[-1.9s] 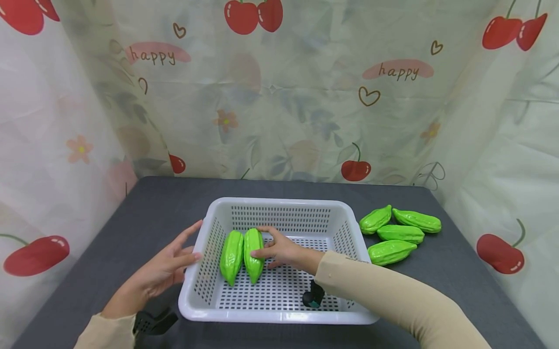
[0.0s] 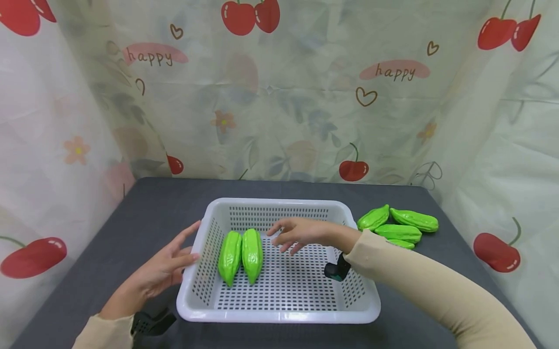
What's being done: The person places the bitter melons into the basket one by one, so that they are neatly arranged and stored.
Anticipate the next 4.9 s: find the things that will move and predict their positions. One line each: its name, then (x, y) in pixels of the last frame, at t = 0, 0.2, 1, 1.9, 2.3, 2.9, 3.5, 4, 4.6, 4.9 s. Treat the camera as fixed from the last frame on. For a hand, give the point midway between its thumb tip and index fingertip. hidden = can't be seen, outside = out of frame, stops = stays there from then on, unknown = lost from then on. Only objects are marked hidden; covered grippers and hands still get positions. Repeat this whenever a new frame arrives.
green bitter melon: (398, 245) (398, 245) (398, 245) (398, 245) (398, 245) (398, 245) (398, 245) (387, 252) stops
right hand: (271, 236) (274, 233) (306, 213) (376, 189) (385, 201) (398, 219) (401, 228) (405, 237) (401, 252) (401, 253)

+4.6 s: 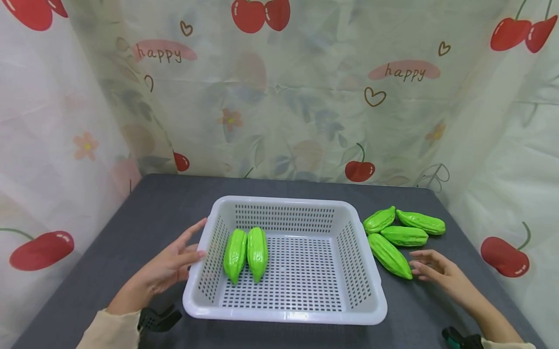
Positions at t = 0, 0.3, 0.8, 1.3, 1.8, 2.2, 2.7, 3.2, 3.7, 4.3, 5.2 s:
green bitter melon: (390, 256) (389, 256) (389, 256) (389, 256) (389, 256) (389, 256) (389, 256) (391, 254) (395, 244) (394, 229) (368, 217)
right hand: (407, 254) (407, 255) (402, 243) (390, 241) (384, 241) (381, 242) (381, 242) (384, 240) (391, 229) (392, 215) (367, 201)

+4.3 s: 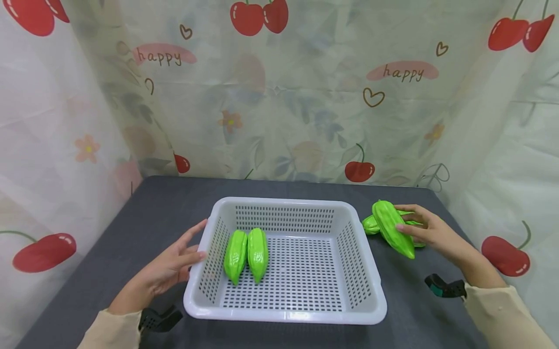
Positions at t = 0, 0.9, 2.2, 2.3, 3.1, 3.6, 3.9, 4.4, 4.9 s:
green bitter melon: (393, 229) (367, 217) (302, 231) (298, 233) (288, 249) (284, 253) (281, 254) stops
right hand: (391, 215) (366, 201) (301, 214) (298, 216) (286, 234) (283, 238) (280, 238) stops

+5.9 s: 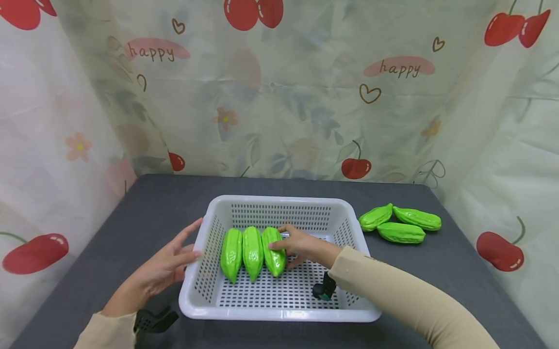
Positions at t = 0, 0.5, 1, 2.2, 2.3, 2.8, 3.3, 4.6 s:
right hand: (274, 236) (274, 236) (273, 236) (279, 230) (281, 228) (295, 215) (323, 195) (404, 192)

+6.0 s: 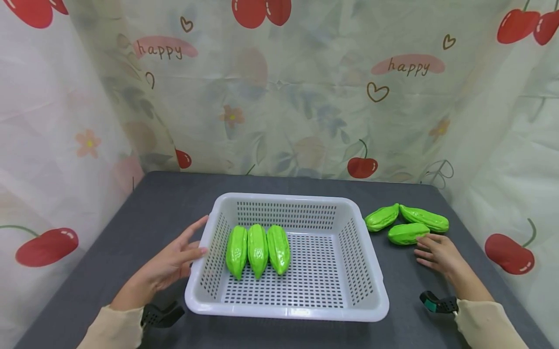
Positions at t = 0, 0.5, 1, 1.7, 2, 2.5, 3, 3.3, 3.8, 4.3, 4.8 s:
green bitter melon: (408, 234) (407, 234) (404, 233) (403, 232) (403, 232) (405, 232) (406, 229) (404, 227) (401, 221) (398, 216) (395, 211)
right hand: (417, 232) (418, 228) (412, 224) (407, 222) (407, 222) (409, 222) (410, 219) (407, 217) (403, 210) (401, 205) (398, 199)

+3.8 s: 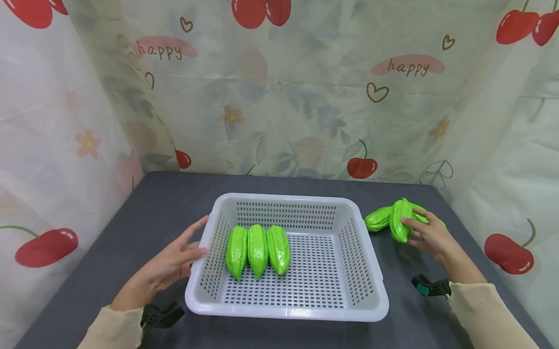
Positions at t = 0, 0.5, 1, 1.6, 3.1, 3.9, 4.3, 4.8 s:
green bitter melon: (401, 221) (398, 216) (395, 212) (384, 206) (318, 217) (308, 232) (304, 234) (300, 242)
right hand: (403, 210) (401, 205) (398, 199) (390, 190) (320, 201) (307, 215) (302, 219) (298, 227)

